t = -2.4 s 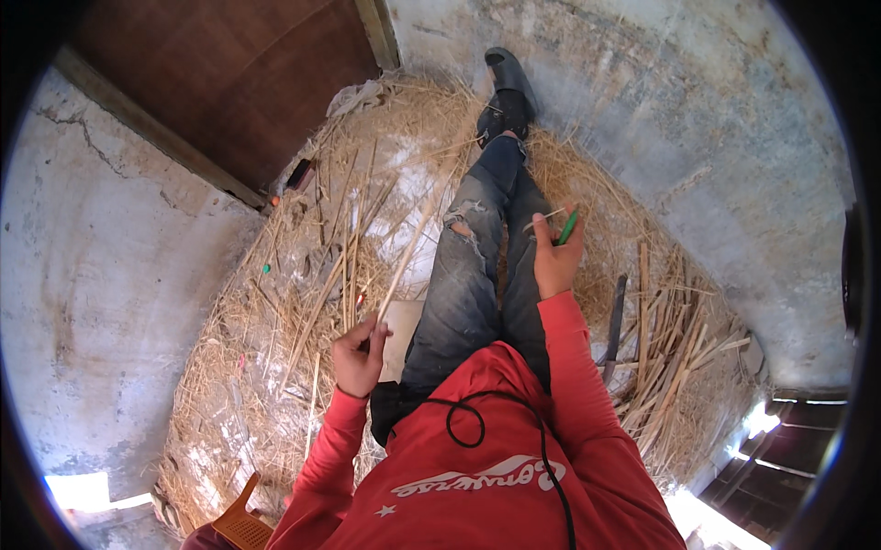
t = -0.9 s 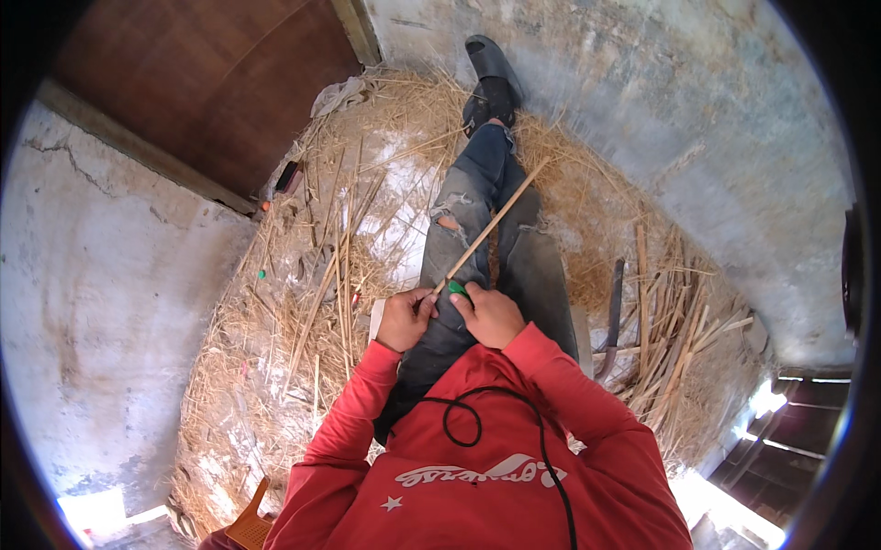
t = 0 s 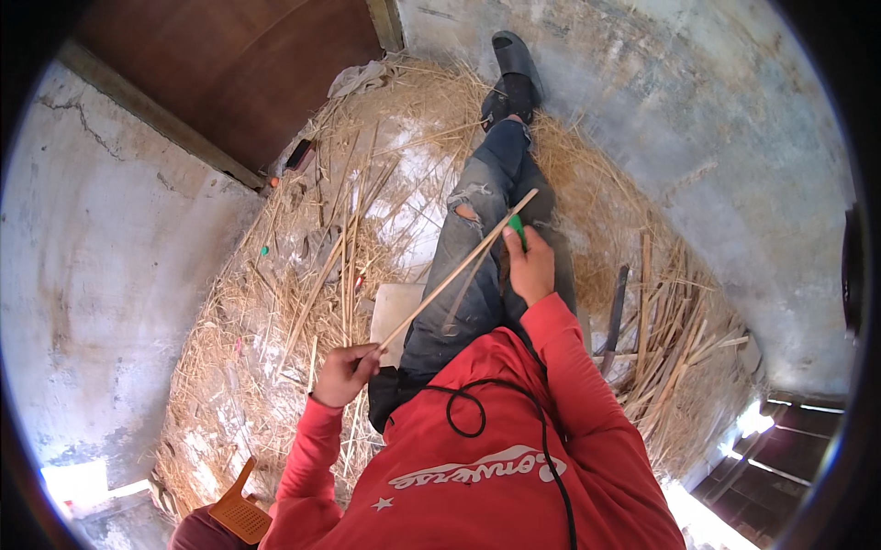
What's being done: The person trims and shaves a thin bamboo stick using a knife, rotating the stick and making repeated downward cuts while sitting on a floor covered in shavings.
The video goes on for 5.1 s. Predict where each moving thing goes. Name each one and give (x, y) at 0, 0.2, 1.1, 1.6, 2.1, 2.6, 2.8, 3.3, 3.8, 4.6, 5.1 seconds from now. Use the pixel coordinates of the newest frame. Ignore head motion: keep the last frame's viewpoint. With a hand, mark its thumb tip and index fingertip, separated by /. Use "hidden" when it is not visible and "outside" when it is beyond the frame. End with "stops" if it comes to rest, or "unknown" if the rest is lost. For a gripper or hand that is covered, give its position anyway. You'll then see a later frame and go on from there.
thin bamboo stick: (456, 272) (481, 232) (352, 324) (482, 213) (498, 224) (485, 214) (481, 192) (467, 191) (511, 161) (573, 82) (608, 52)
green utility knife: (519, 230) (509, 245) hidden hidden (464, 283) (449, 286) (449, 265) (464, 250) (480, 233) (571, 148) (638, 85)
thin bamboo shaving: (465, 286) (480, 279) (539, 252) hidden hidden hidden hidden hidden hidden hidden hidden
left hand: (377, 352)/(384, 354) (412, 315)/(418, 318) (310, 373)/(319, 376) (416, 301)/(425, 308) (439, 288)/(440, 290) (419, 296)/(419, 296) (415, 280)/(415, 280) (401, 287)/(404, 285) (441, 254)/(436, 245) (481, 253)/(501, 251) (494, 271)/(512, 236)
right hand: (507, 233)/(514, 242) (498, 247)/(510, 252) (570, 210)/(566, 224) (677, 246)/(672, 243) (460, 282)/(475, 294) (440, 291)/(459, 292) (442, 267)/(466, 264) (596, 172)/(593, 183) (476, 231)/(499, 234) (534, 148)/(527, 153) (567, 87)/(571, 101)

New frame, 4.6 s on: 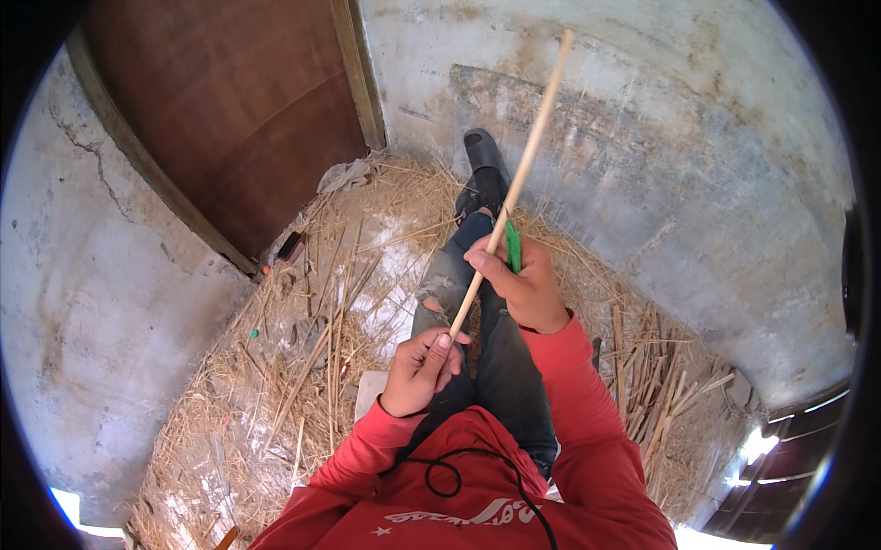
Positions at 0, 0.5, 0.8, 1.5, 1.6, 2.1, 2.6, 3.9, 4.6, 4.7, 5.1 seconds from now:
thin bamboo stick: (515, 188) (536, 162) (523, 147) (489, 168) (499, 167) (509, 176) (498, 207) (543, 193) (539, 189) (530, 188) (517, 193)
green utility knife: (513, 246) (559, 187) (533, 188) (510, 188) (509, 199) (509, 208) (536, 181) (586, 166) (562, 171) (549, 185) (515, 220)
left hand: (445, 339)/(464, 337) (455, 352)/(470, 323) (438, 329)/(463, 307) (475, 211)/(482, 192) (483, 208)/(489, 189) (497, 211)/(504, 194) (483, 241)/(494, 223) (503, 221)/(523, 227) (500, 237)/(508, 222) (499, 233)/(505, 218) (488, 235)/(497, 219)
right hand: (482, 251)/(479, 254) (500, 201)/(507, 209) (478, 203)/(488, 208) (502, 187)/(508, 200) (503, 195)/(509, 208) (507, 205)/(517, 218) (538, 176)/(543, 201) (562, 165)/(559, 179) (559, 172)/(555, 184) (541, 185)/(542, 195) (510, 221)/(523, 235)

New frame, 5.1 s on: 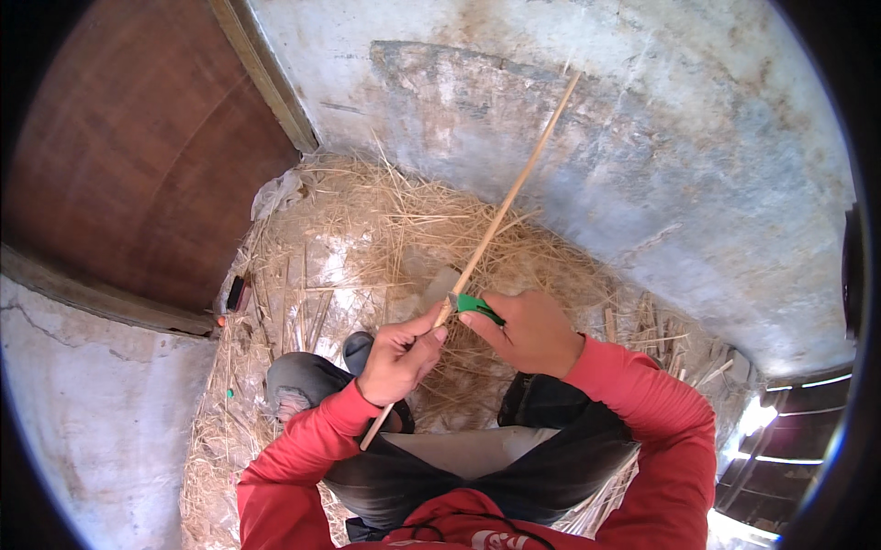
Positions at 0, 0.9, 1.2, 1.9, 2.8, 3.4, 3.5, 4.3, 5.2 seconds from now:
thin bamboo stick: (476, 257) (487, 274) (493, 278) (478, 268) (491, 273) (457, 251) (466, 253) (455, 279) (490, 275)
green utility knife: (476, 307) (550, 240) (550, 234) (494, 267) (499, 299) (494, 299) (485, 306) (476, 289) (526, 257)
left hand: (440, 334)/(451, 300) (428, 366)/(440, 331) (433, 366)/(444, 335) (432, 351)/(444, 316) (445, 353)/(447, 319) (421, 330)/(433, 296) (427, 333)/(439, 299) (421, 343)/(438, 316) (428, 363)/(448, 332)
right hand: (468, 320)/(489, 321) (561, 243)/(552, 247) (538, 247)/(540, 255) (484, 285)/(483, 275) (474, 311)/(485, 313) (484, 308)/(494, 307) (474, 320)/(487, 317) (463, 305)/(466, 291) (495, 260)/(499, 271)

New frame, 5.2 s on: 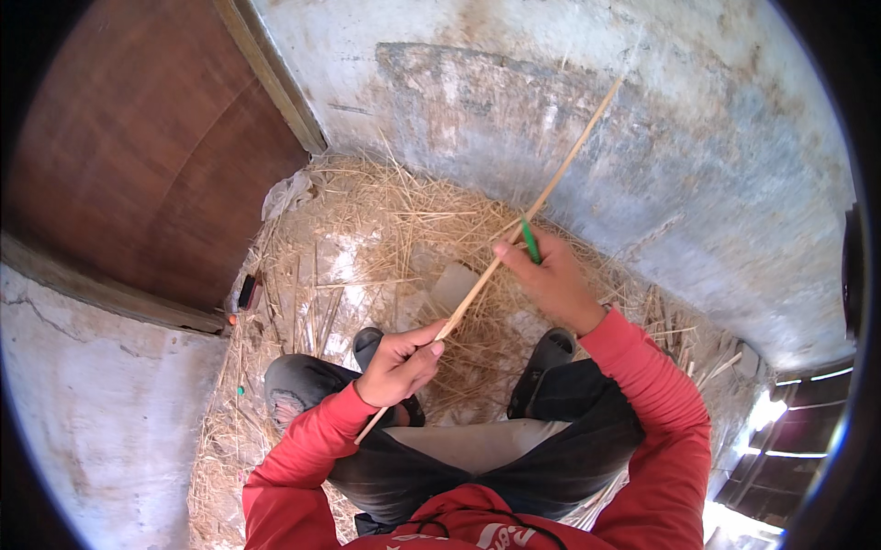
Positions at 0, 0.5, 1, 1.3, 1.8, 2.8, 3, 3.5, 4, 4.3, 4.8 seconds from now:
thin bamboo stick: (497, 261) (485, 274) (462, 291) (470, 285) (505, 309) (471, 286) (469, 286) (501, 292) (481, 281) (478, 276) (467, 286)
green utility knife: (531, 243) (495, 283) (502, 251) (472, 316) (482, 301) (500, 272) (494, 274) (644, 213) (491, 294) (481, 310) (496, 277)
left hand: (437, 348)/(456, 318) (446, 341)/(460, 307) (438, 343)/(451, 310) (437, 344)/(451, 311) (437, 377)/(461, 348) (435, 353)/(449, 318) (434, 353)/(446, 319) (439, 374)/(459, 337) (443, 355)/(454, 316) (446, 348)/(454, 311) (444, 352)/(450, 318)
right hand: (501, 247)/(506, 258) (470, 291)/(483, 303) (493, 262)/(506, 273) (467, 315)/(476, 309) (631, 182)/(622, 211) (492, 280)/(506, 288) (493, 274)/(501, 277) (650, 175)/(626, 194) (468, 308)/(473, 305) (465, 328)/(469, 318) (483, 288)/(497, 299)

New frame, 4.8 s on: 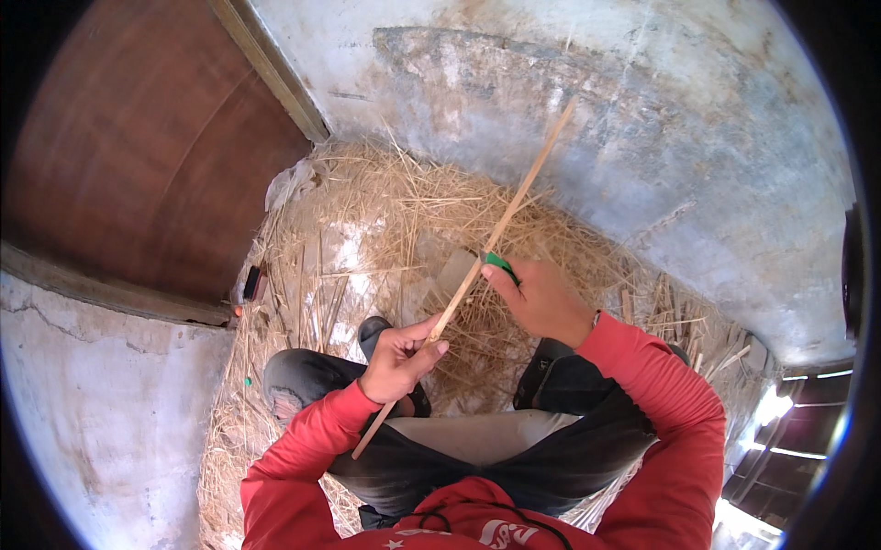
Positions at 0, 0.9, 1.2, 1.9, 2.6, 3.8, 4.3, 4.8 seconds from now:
thin bamboo stick: (471, 276) (507, 292) (502, 301) (470, 316) (475, 311) (445, 318) (454, 316) (443, 316)
green utility knife: (500, 267) (638, 193) (601, 195) (538, 254) (554, 236) (524, 224) (601, 179) (469, 313)
left hand: (446, 345)/(452, 309) (453, 371)/(470, 335) (455, 372)/(474, 367) (446, 339)/(467, 357) (459, 350)/(475, 318) (441, 343)/(456, 312) (436, 355)/(454, 325) (439, 338)/(449, 305)
right hand: (486, 279)/(501, 290) (634, 158)/(612, 170) (574, 183)/(562, 197) (497, 264)/(503, 278) (519, 237)/(514, 253) (512, 227)/(522, 237) (594, 186)/(598, 213) (460, 319)/(478, 321)

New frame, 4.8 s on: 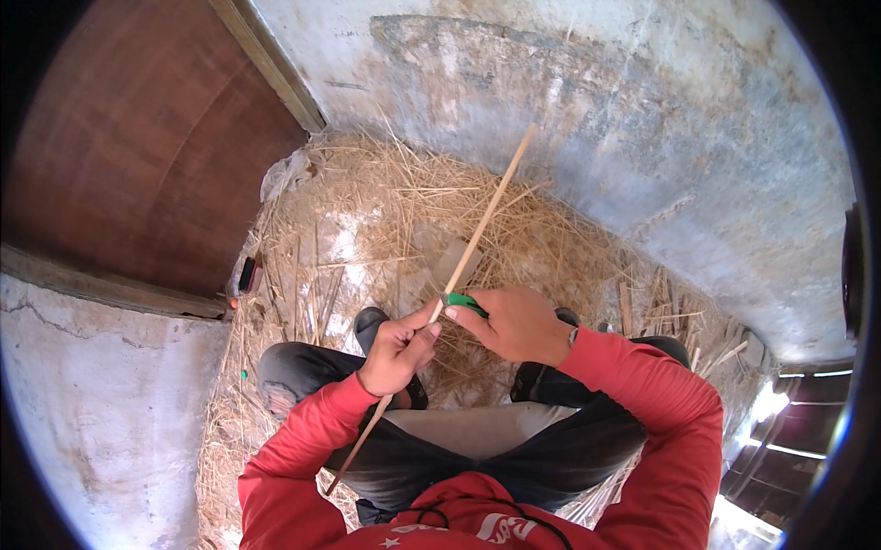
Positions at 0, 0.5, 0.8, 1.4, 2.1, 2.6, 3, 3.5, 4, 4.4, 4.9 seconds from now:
thin bamboo stick: (439, 307) (463, 319) (457, 303) (464, 298) (514, 259) (540, 207) (537, 203) (519, 191) (509, 177) (491, 143) (502, 116)
green utility knife: (465, 304) (592, 220) (648, 180) (564, 212) (615, 186) (580, 195) (527, 234) (492, 245) (488, 234) (455, 252) (475, 261)
left hand: (436, 330)/(445, 296) (446, 352)/(461, 319) (433, 349)/(451, 318) (433, 340)/(460, 318) (450, 349)/(469, 324) (442, 342)/(453, 316) (445, 339)/(452, 314) (437, 328)/(442, 307) (432, 329)/(435, 303) (419, 324)/(424, 294) (412, 335)/(425, 295)
right hand: (457, 310)/(475, 312) (596, 156)/(598, 185) (645, 151)/(627, 175) (526, 205)/(523, 220) (581, 169)/(572, 189) (586, 185)/(587, 195) (539, 226)/(550, 232) (503, 242)/(520, 242) (495, 235)/(511, 239) (455, 256)/(483, 256) (473, 259)/(499, 269)

